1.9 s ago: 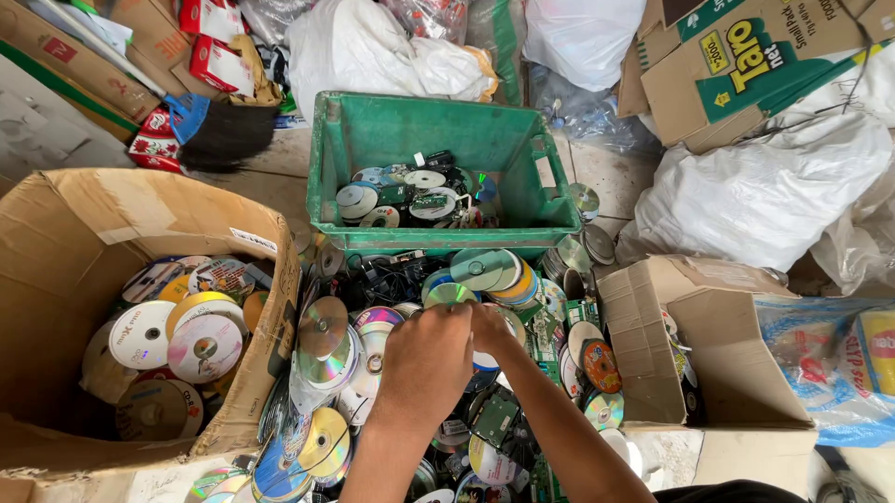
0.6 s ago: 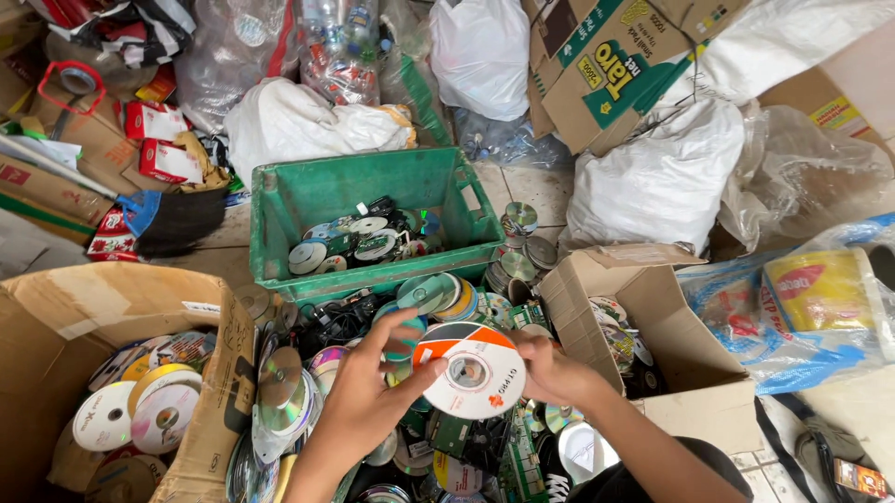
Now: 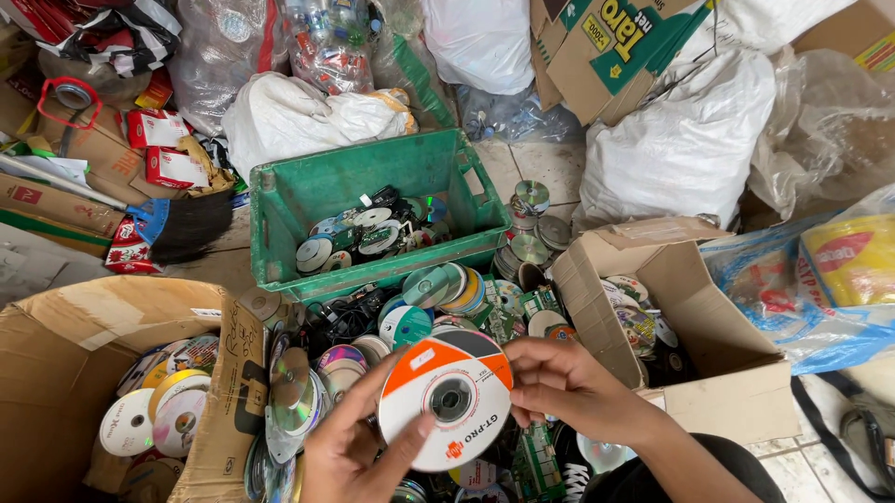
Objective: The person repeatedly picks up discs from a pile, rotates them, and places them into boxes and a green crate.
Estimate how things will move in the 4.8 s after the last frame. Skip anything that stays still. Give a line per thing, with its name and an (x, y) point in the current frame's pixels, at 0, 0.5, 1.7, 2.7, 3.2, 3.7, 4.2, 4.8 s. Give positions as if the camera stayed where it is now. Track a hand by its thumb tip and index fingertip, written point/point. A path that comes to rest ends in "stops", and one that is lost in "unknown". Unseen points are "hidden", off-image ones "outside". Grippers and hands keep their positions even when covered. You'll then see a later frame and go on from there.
white and orange GT-PRO disc stack: (446, 400) (440, 405) (436, 369) (440, 366) (444, 383) (451, 400) (450, 396) (298, 397)
left hand: (434, 422)/(407, 349) (434, 427)/(360, 337) (451, 436)/(353, 330) (429, 419)/(370, 335) (452, 451)/(391, 337) (457, 469)/(403, 350) (450, 456)/(404, 343) (257, 424)/(240, 356)
right hand: (509, 394)/(493, 384) (506, 414)/(484, 319) (484, 415)/(479, 378) (483, 417)/(487, 309) (481, 442)/(496, 328) (483, 466)/(486, 326) (480, 460)/(483, 324) (473, 420)/(463, 311)

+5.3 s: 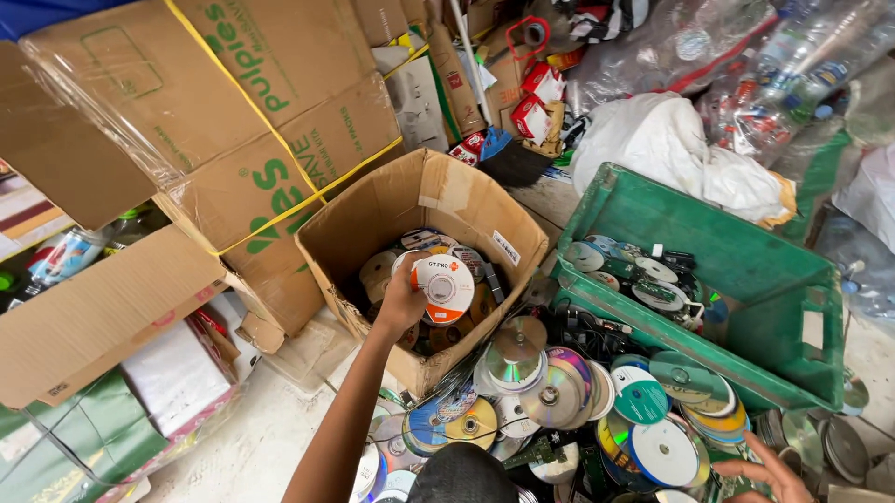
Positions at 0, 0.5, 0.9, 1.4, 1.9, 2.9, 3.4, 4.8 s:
white and orange GT-PRO disc stack: (441, 288) (446, 299) (458, 298) (464, 297) stops
teal and white Logitech disc stack: (639, 395) (639, 395) (639, 395) (639, 395) (639, 395) (639, 395) (642, 400) (697, 433)
left hand: (418, 297)/(431, 262) (436, 294)/(443, 272) (444, 292)/(445, 276) (440, 299)/(448, 286) (524, 324)/(533, 326) outside (664, 443)/(685, 454) (694, 446)/(712, 402)
right hand: (753, 479)/(748, 432) (743, 485)/(725, 447) (717, 486)/(705, 448) outside/(698, 463) outside/(692, 464) outside (657, 454)/(658, 437) (706, 490)/(725, 451)

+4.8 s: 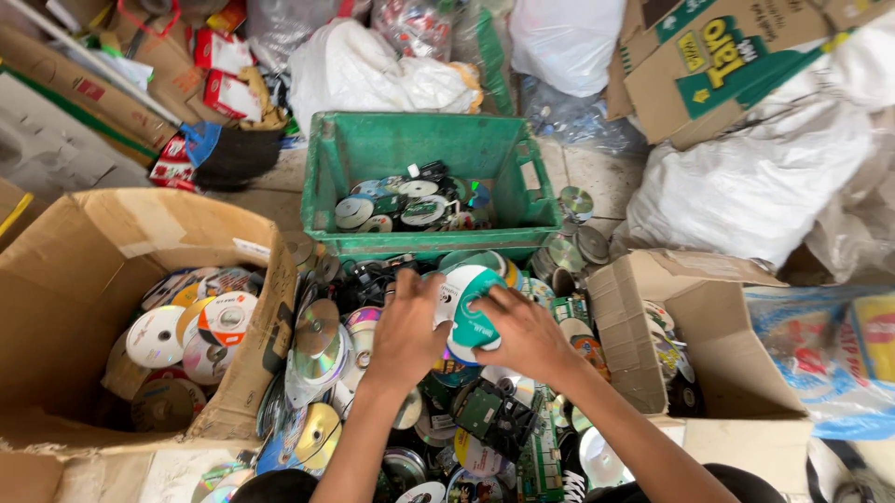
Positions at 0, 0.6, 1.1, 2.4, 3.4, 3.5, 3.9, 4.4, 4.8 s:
teal and white Logitech disc stack: (470, 306) (512, 341) (480, 399) (502, 371) (502, 365) (499, 358) (487, 352) (439, 339) (327, 329)
left hand: (447, 326)/(443, 283) (488, 363)/(482, 331) (473, 349)/(468, 332) (526, 435)/(476, 312) (525, 430)/(469, 306) (524, 420)/(465, 304) (488, 371)/(459, 299) (441, 344)/(410, 285) (299, 352)/(276, 286)
right hand: (477, 350)/(476, 311) (484, 391)/(529, 354) (533, 377)/(527, 355) (566, 350)/(550, 340) (562, 353)/(545, 321) (556, 361)/(543, 308) (541, 365)/(534, 300) (487, 352)/(488, 284) (368, 335)/(370, 274)

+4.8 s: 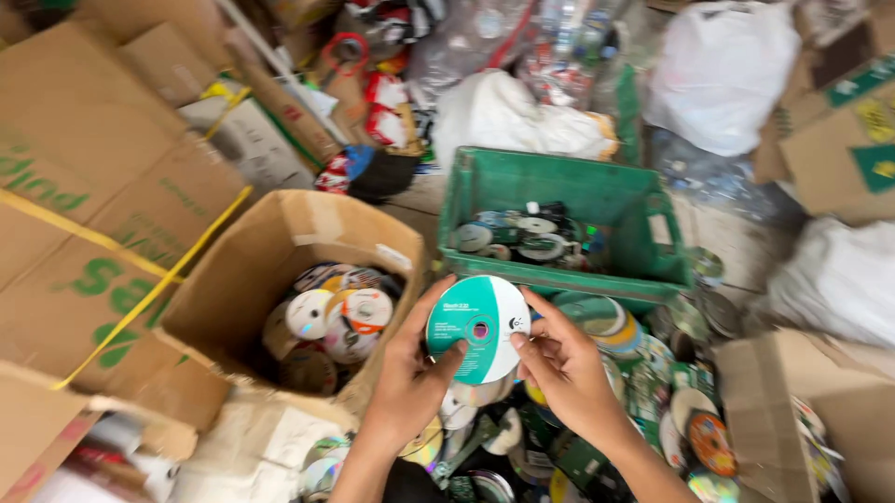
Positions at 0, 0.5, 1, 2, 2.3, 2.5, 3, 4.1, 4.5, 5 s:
teal and white Logitech disc stack: (478, 330) (327, 332) (356, 345) (368, 363) (359, 358) (352, 355) stops
left hand: (463, 342)/(454, 283) (309, 337)/(312, 301) (344, 335)/(356, 315) (344, 347)/(349, 338) (366, 335)/(368, 329) (402, 343)/(405, 341) (540, 412)/(523, 417) (568, 430)/(566, 417) (564, 432)/(560, 411) (545, 391)/(556, 384)
right hand: (516, 342)/(522, 289) (368, 336)/(364, 302) (358, 325)/(347, 319) (353, 325)/(341, 324) (370, 324)/(361, 325) (413, 336)/(402, 335) (603, 419)/(616, 437) (536, 379)/(537, 319) (538, 383)/(541, 326) (548, 378)/(560, 312)

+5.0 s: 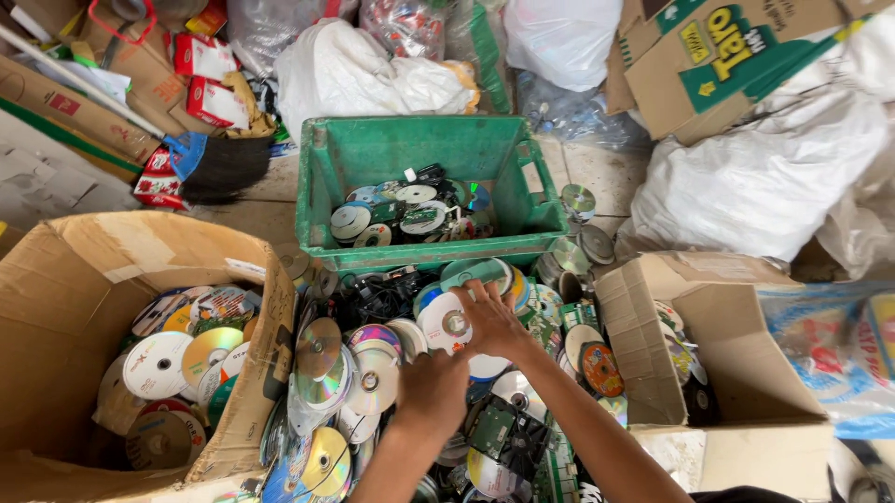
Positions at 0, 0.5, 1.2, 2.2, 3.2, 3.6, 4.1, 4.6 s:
white CD-R plus disc stack: (452, 323) (545, 369) (558, 411) (507, 413) (542, 444) (556, 468) (547, 473) (545, 472)
left hand: (448, 387)/(459, 375) (530, 415)/(529, 366) (526, 475)/(488, 346) (512, 440)/(480, 347) outside/(489, 373) outside/(498, 393) outside/(498, 386) outside/(499, 385)
right hand: (453, 364)/(453, 292) (532, 430)/(549, 315) outside/(593, 363) (560, 432)/(550, 433) outside/(571, 358) outside/(570, 378) outside/(569, 385) outside/(568, 383)

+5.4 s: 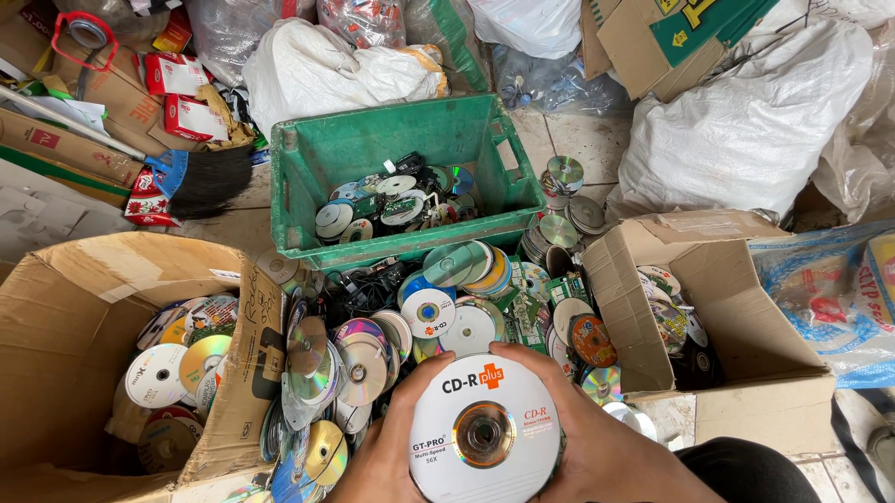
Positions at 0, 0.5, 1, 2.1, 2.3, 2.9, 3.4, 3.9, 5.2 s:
white CD-R plus disc stack: (484, 432) (486, 434) (486, 431) (486, 429) (486, 429) (482, 427) (483, 414) (477, 394) (423, 216)
left hand: (488, 483)/(446, 352) (489, 498)/(450, 355) (490, 501)/(448, 356) outside/(451, 356) (492, 499)/(451, 360) outside/(456, 349) (496, 490)/(448, 345) (471, 451)/(438, 330) (476, 341)/(473, 334)
right hand: outside/(498, 346) outside/(513, 355) (498, 496)/(512, 354) (504, 488)/(510, 345) (505, 486)/(513, 349) outside/(502, 342) (506, 485)/(500, 336) (504, 387)/(510, 347) (444, 207)/(442, 202)

